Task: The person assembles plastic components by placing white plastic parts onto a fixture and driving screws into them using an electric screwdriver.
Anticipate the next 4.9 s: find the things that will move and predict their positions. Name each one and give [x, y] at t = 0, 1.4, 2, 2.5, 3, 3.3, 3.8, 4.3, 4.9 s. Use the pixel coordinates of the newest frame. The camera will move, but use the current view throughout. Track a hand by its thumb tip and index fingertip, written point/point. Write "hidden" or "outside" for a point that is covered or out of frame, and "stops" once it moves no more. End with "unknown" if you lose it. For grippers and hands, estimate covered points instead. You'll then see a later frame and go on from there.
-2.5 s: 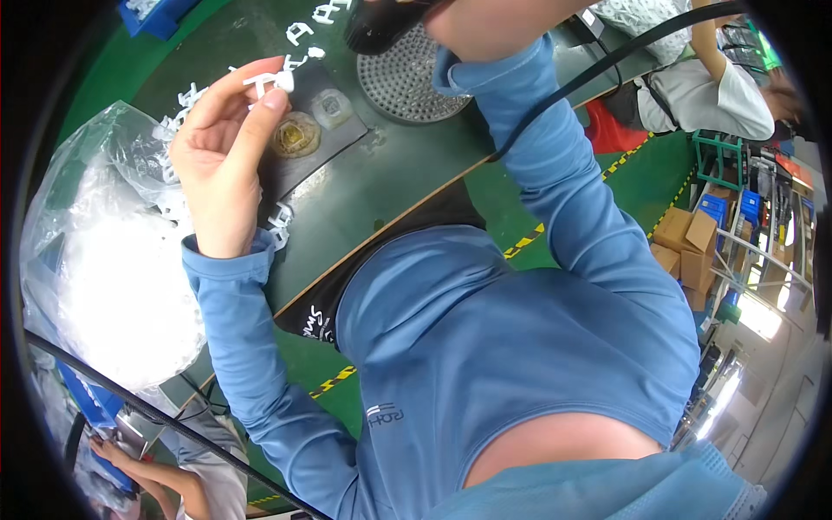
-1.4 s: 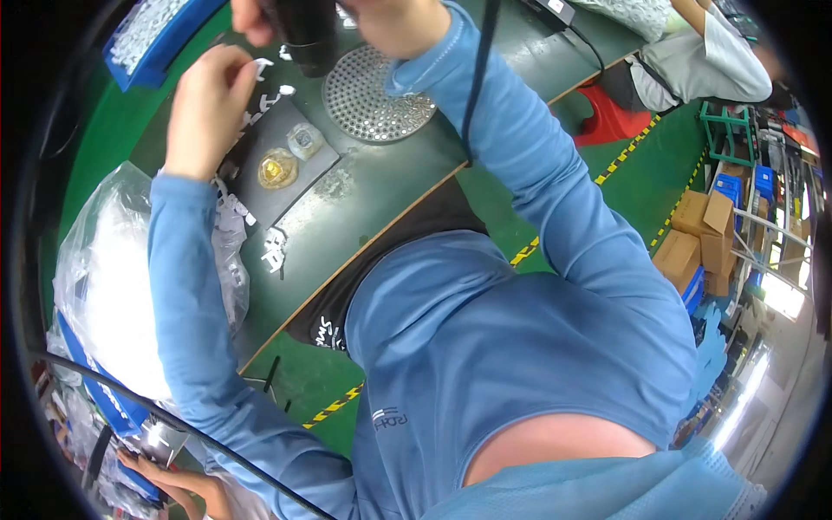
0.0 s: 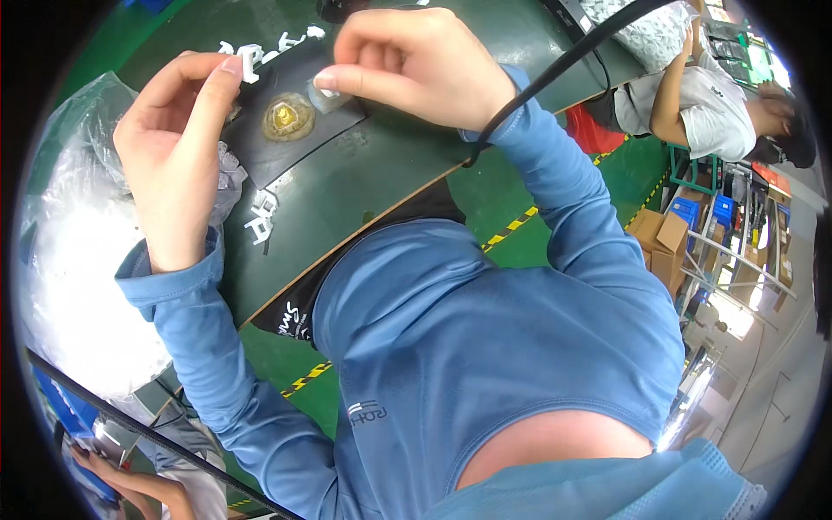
black electric screwdriver: [337, 8] hidden hidden [434, 26] [454, 63] [448, 68] [372, 47] [363, 52] [394, 32]
white plastic bracket: [248, 62] [329, 82] stops
left hand: [230, 66]/[230, 62] [273, 75]/[279, 70] [334, 96]/[324, 63] [332, 98]/[317, 71] [323, 94]/[315, 71] [328, 97]/[315, 71] [329, 98]/[313, 73] [333, 97]/[315, 68] [333, 107]/[320, 67]
right hand: [321, 100]/[354, 72] [335, 99]/[318, 62] unknown

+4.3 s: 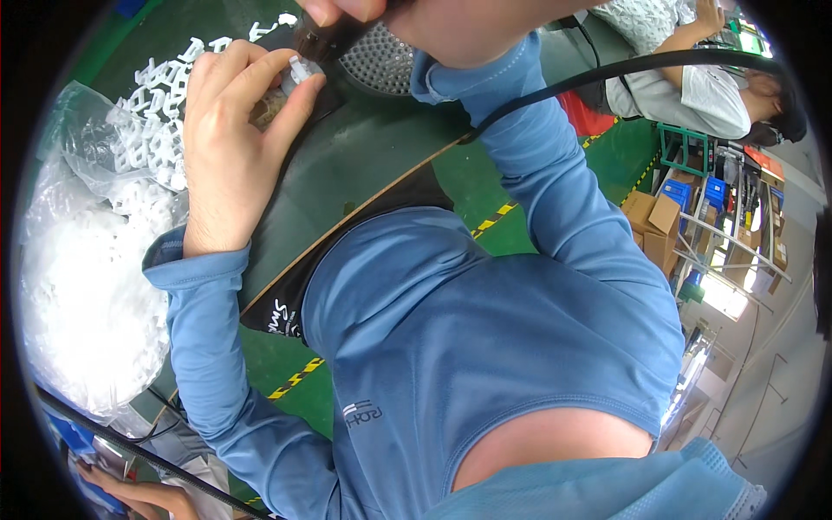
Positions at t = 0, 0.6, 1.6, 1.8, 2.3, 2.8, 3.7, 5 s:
black electric screwdriver: [335, 32] [371, 8] [370, 17] [362, 22] [339, 42] [336, 36] [446, 13] [437, 18]
left hand: [309, 84]/[289, 55] [309, 95]/[294, 54] [308, 77]/[292, 34] [306, 87]/[290, 49] [308, 86]/[287, 60] stops

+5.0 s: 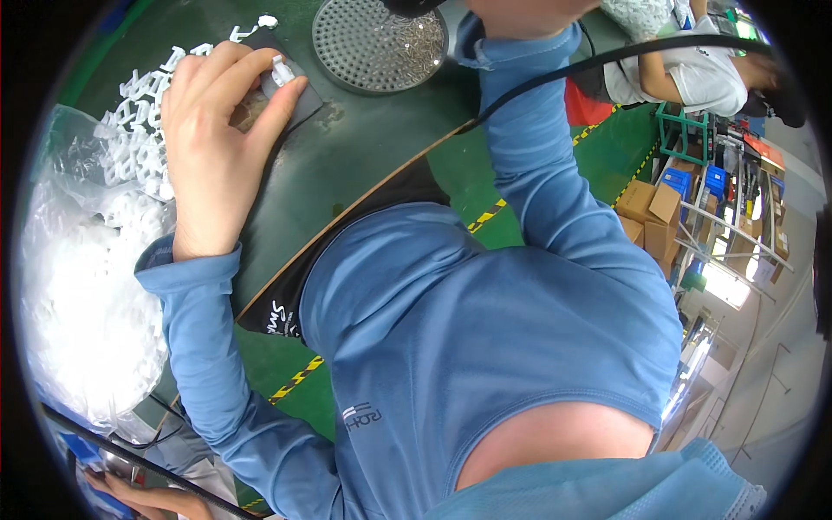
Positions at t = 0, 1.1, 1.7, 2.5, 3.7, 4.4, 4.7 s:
black electric screwdriver: [412, 6] [287, 51] [312, 26] [302, 39] [237, 79] outside outside
white plastic bracket: [282, 71] [292, 68] [283, 67] [285, 69] hidden [274, 64] [243, 52]
left hand: [291, 87]/[273, 58] [296, 75]/[265, 59] [298, 74]/[259, 46] [286, 77]/[257, 62] [302, 74]/[262, 71] [284, 82]/[272, 45] [243, 81]/[235, 23]

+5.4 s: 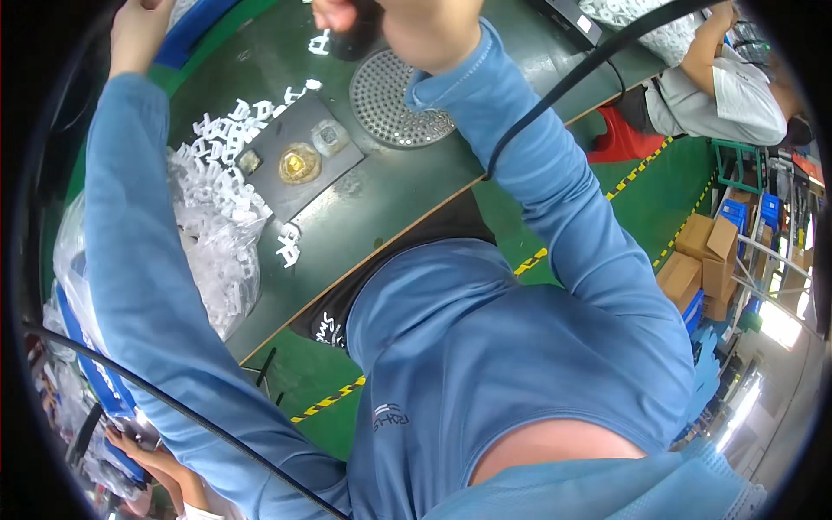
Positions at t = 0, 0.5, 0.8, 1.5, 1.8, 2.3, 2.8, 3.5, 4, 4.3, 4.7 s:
black electric screwdriver: [358, 30] [213, 143] [184, 177] [191, 202] [191, 202] [191, 202] [191, 202] [191, 202] [191, 202] [191, 202] hidden
small white plastic cap: [313, 84] [205, 187] [171, 337] [247, 255] [252, 258] [250, 242] [256, 246] hidden hidden hidden hidden
white plastic bracket: hidden hidden hidden hidden hidden hidden hidden [187, 215] [238, 191] [250, 242] [260, 221]
left hand: outside [209, 154]/[184, 156] [163, 251]/[156, 213] [174, 261]/[149, 214] [119, 281]/[111, 259] [152, 217]/[137, 208] [171, 212]/[158, 211] [174, 227]/[143, 208] [246, 254]/[213, 250] [255, 257]/[235, 221] [130, 292]/[129, 248]

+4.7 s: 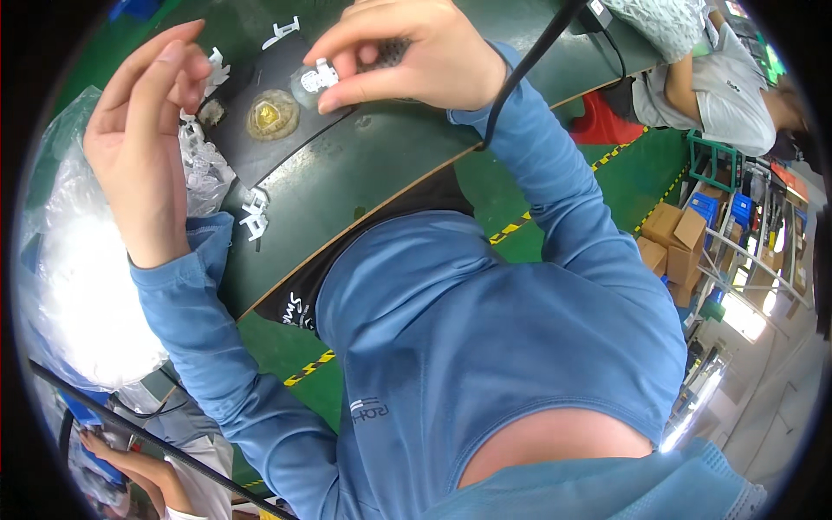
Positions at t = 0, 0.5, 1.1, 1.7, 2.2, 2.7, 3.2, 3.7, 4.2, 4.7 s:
black electric screwdriver: hidden hidden hidden hidden [428, 24] [428, 21] [347, 24] [335, 36] [331, 38] [356, 32]
left hand: [183, 45]/[207, 21] [177, 62]/[198, 43] [290, 69]/[275, 49] [321, 81]/[307, 61] [326, 88]/[306, 66] [322, 84]/[308, 65] [327, 85]/[309, 61] [322, 88]/[298, 71] [323, 85]/[300, 67] [326, 85]/[303, 64]
right hand: [351, 77]/[335, 48] [321, 104]/[306, 67] [324, 89]/[315, 29] unknown

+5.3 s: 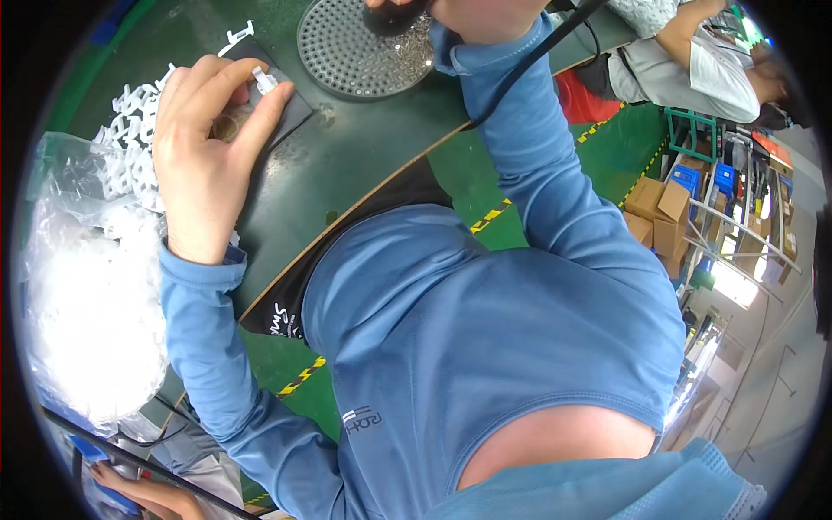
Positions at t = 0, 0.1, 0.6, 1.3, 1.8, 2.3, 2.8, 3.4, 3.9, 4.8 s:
black electric screwdriver: [394, 18] [394, 16] [402, 10] [209, 111] [185, 146] [226, 100] [227, 30] outside outside outside
white plastic bracket: [264, 82] [265, 80] [265, 82] [281, 72] [281, 73] hidden hidden [206, 56] hidden hidden
left hand: [281, 94]/[259, 73] [281, 93]/[259, 71] [281, 90]/[259, 72] [292, 76]/[234, 95] [289, 80]/[240, 85] [293, 81]/[251, 81] [294, 84]/[263, 73] [211, 77]/[210, 30] unknown

